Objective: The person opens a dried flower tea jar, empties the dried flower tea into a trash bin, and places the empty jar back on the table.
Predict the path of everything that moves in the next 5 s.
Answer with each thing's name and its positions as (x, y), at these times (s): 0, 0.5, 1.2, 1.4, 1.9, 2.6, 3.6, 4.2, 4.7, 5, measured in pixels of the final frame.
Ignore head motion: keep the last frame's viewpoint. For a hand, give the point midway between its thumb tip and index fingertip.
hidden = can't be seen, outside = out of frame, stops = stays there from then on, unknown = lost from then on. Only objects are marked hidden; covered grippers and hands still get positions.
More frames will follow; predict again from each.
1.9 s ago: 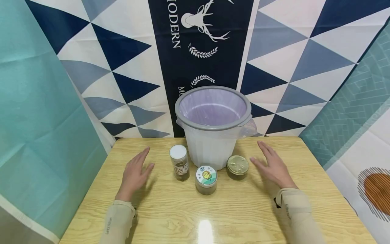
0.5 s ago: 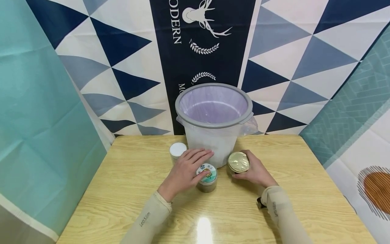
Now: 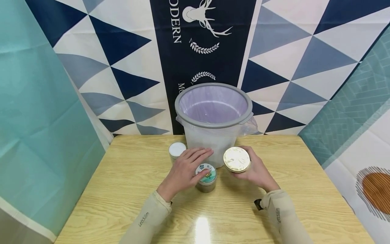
short clear plastic tea jar: (238, 167) (231, 167) (223, 169) (222, 169) (223, 171) (223, 172) (224, 172) (223, 169) (222, 170) (218, 165)
gold metal jar lid: (237, 159) (225, 163) (217, 167) (216, 167) (216, 169) (217, 169) (217, 168) (217, 166) (216, 167) (212, 163)
left hand: (218, 162) (221, 160) (228, 165) (231, 166) (229, 165) (229, 163) (227, 165) (227, 162) (224, 163) (222, 161)
right hand: (241, 161) (231, 164) (221, 166) (221, 167) (220, 171) (219, 172) (218, 174) (218, 171) (216, 171) (215, 166)

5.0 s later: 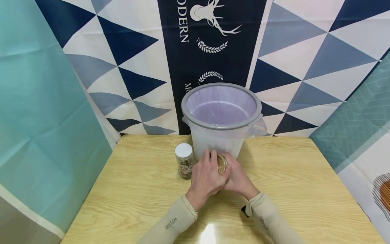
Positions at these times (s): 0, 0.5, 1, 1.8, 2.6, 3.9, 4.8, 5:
left hand: (229, 163) (232, 165) (231, 166) (234, 169) (234, 171) (236, 171) (235, 170) (235, 173)

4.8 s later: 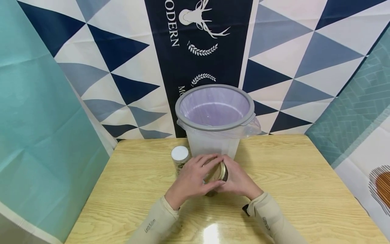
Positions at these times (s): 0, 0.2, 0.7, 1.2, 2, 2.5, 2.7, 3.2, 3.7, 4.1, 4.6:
short clear plastic tea jar: (223, 174) (223, 174) (222, 174) (221, 173) (223, 173) (223, 171) (222, 170) (222, 169) (221, 168) (222, 167) (224, 166)
gold metal jar lid: (215, 172) (215, 172) (214, 172) (214, 171) (215, 170) (213, 168) (213, 167) (209, 166) (201, 166) (189, 167) (166, 167)
left hand: (230, 170) (230, 173) (230, 170) (229, 167) (231, 169) (227, 164) (226, 163) (224, 162) (214, 163) (201, 167) (175, 165)

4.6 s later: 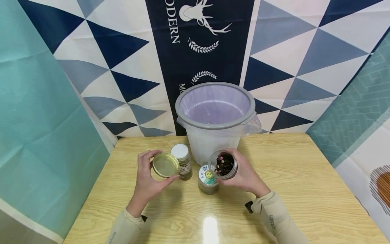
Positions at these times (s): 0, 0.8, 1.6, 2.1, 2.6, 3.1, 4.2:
short clear plastic tea jar: (224, 165) (226, 163) (228, 162) (230, 162) (231, 162) (240, 158) (257, 95)
gold metal jar lid: (166, 165) (160, 169) (163, 177) stops
left hand: (174, 164) (168, 166) (169, 174) (169, 177) (168, 172) (167, 131) (191, 90)
right hand: (225, 167) (227, 166) (229, 165) (230, 164) (232, 164) (239, 159) (255, 97)

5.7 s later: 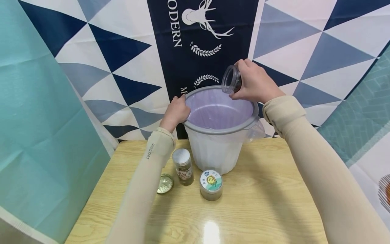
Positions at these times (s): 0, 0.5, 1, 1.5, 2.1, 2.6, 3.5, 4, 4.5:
right hand: (240, 84) (240, 84) (241, 83) (240, 83) (240, 80) (241, 76) (239, 71) (237, 69) (234, 71)

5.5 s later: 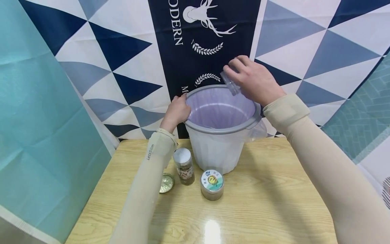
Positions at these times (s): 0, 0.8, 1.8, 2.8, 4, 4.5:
short clear plastic tea jar: (232, 82) (240, 80) (254, 99) (282, 149) (260, 173) (257, 174)
left hand: (192, 99) (192, 92) (240, 118) (266, 166) (258, 187) (257, 188)
right hand: (239, 73) (242, 82) (255, 100) (285, 148) (264, 171) (261, 173)

